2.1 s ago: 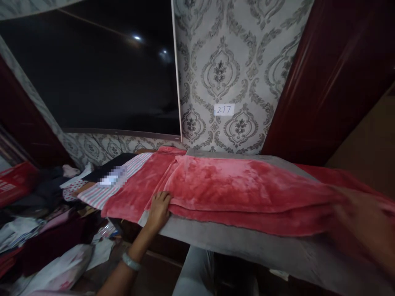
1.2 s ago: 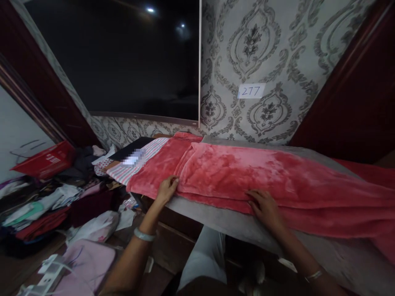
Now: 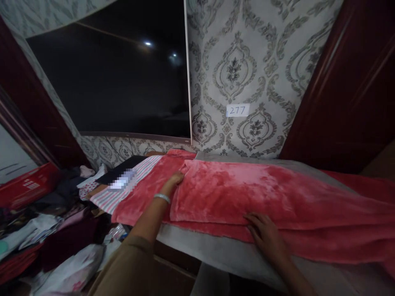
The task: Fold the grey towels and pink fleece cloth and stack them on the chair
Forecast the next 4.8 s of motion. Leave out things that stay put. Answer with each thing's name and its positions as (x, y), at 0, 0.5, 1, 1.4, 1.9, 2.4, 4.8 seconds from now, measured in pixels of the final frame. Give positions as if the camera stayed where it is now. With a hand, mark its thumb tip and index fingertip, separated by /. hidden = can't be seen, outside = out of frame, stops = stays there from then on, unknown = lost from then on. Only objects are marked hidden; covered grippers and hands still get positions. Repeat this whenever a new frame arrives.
pink fleece cloth: (290, 206) (289, 207) (287, 204) (282, 203) (280, 203) (283, 203) (301, 154)
left hand: (188, 171)/(186, 173) (186, 168)/(183, 162) (179, 193)/(177, 184) (169, 200)/(171, 185) (163, 202)/(165, 189) (163, 204)/(166, 193) (152, 115)/(154, 114)
right hand: (249, 224)/(241, 216) (250, 223)/(242, 215) (252, 223)/(244, 215) (247, 223)/(240, 221) (240, 227)/(235, 225) (262, 231)/(254, 227) (328, 122)/(319, 117)

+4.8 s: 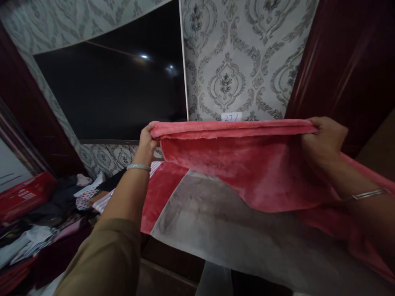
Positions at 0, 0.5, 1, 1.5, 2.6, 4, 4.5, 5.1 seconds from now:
pink fleece cloth: (284, 156) (267, 200) (265, 204) (268, 208) (239, 190) (235, 184) (236, 185) (235, 182)
left hand: (155, 124)/(156, 123) (147, 190)/(143, 192) (142, 194)/(141, 198) (166, 184)/(163, 178) (234, 224)/(239, 206) unknown
right hand: (304, 129)/(298, 125) (252, 224)/(237, 215) (256, 234)/(241, 226) (255, 236)/(241, 225) (257, 232)/(245, 221) outside/(389, 226) (390, 295)/(380, 264) (379, 218)/(358, 200)

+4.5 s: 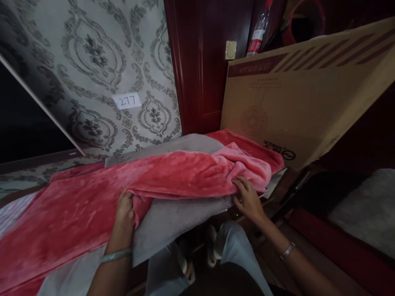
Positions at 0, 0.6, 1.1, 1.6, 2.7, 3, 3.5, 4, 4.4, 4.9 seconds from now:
pink fleece cloth: (148, 178) (147, 176) (148, 176) (148, 178) (134, 195) (138, 194) stops
left hand: (134, 190)/(138, 188) (135, 190)/(135, 185) (137, 189)/(137, 185) (137, 190)/(137, 187) (120, 208)/(115, 206) (125, 210)/(125, 210) (125, 212)/(124, 212) (126, 212)/(124, 212) (125, 212)/(124, 211) (124, 211)/(127, 213)
right hand: (236, 194)/(231, 181) (228, 156)/(221, 150) (232, 139)/(222, 128) (238, 188)/(229, 171) (218, 151)/(212, 147) (212, 162)/(204, 155) (216, 151)/(213, 155) (213, 156)/(215, 160) (206, 163)/(205, 166) (204, 146)/(205, 149)

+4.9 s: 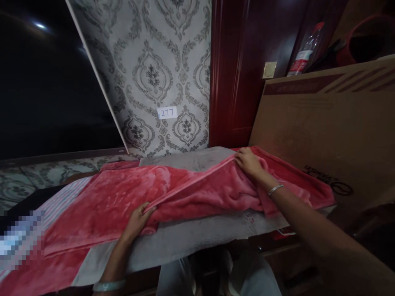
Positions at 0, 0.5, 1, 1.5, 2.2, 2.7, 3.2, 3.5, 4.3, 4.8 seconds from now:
right hand: (234, 160)/(234, 163) (248, 156)/(251, 157) (238, 175)/(236, 174) (247, 177)/(236, 165) (242, 208)/(240, 184) (251, 192)/(246, 188) (247, 194)/(242, 194) (241, 185)/(236, 187) (226, 175)/(228, 177) (227, 172)/(228, 173)

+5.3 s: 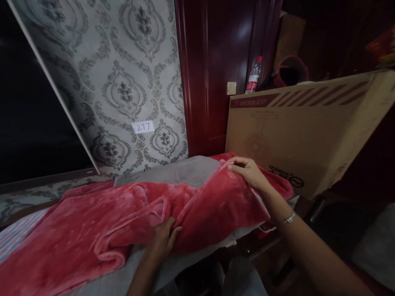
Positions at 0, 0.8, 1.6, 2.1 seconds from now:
pink fleece cloth: (148, 214) (149, 212) (165, 209) (158, 207)
left hand: (180, 224)/(177, 231) (174, 220)/(175, 229) (228, 198)/(227, 196) (227, 194)/(222, 203)
right hand: (225, 167)/(224, 168) (225, 170)/(233, 171) (231, 193)/(231, 194) (255, 187)/(253, 180)

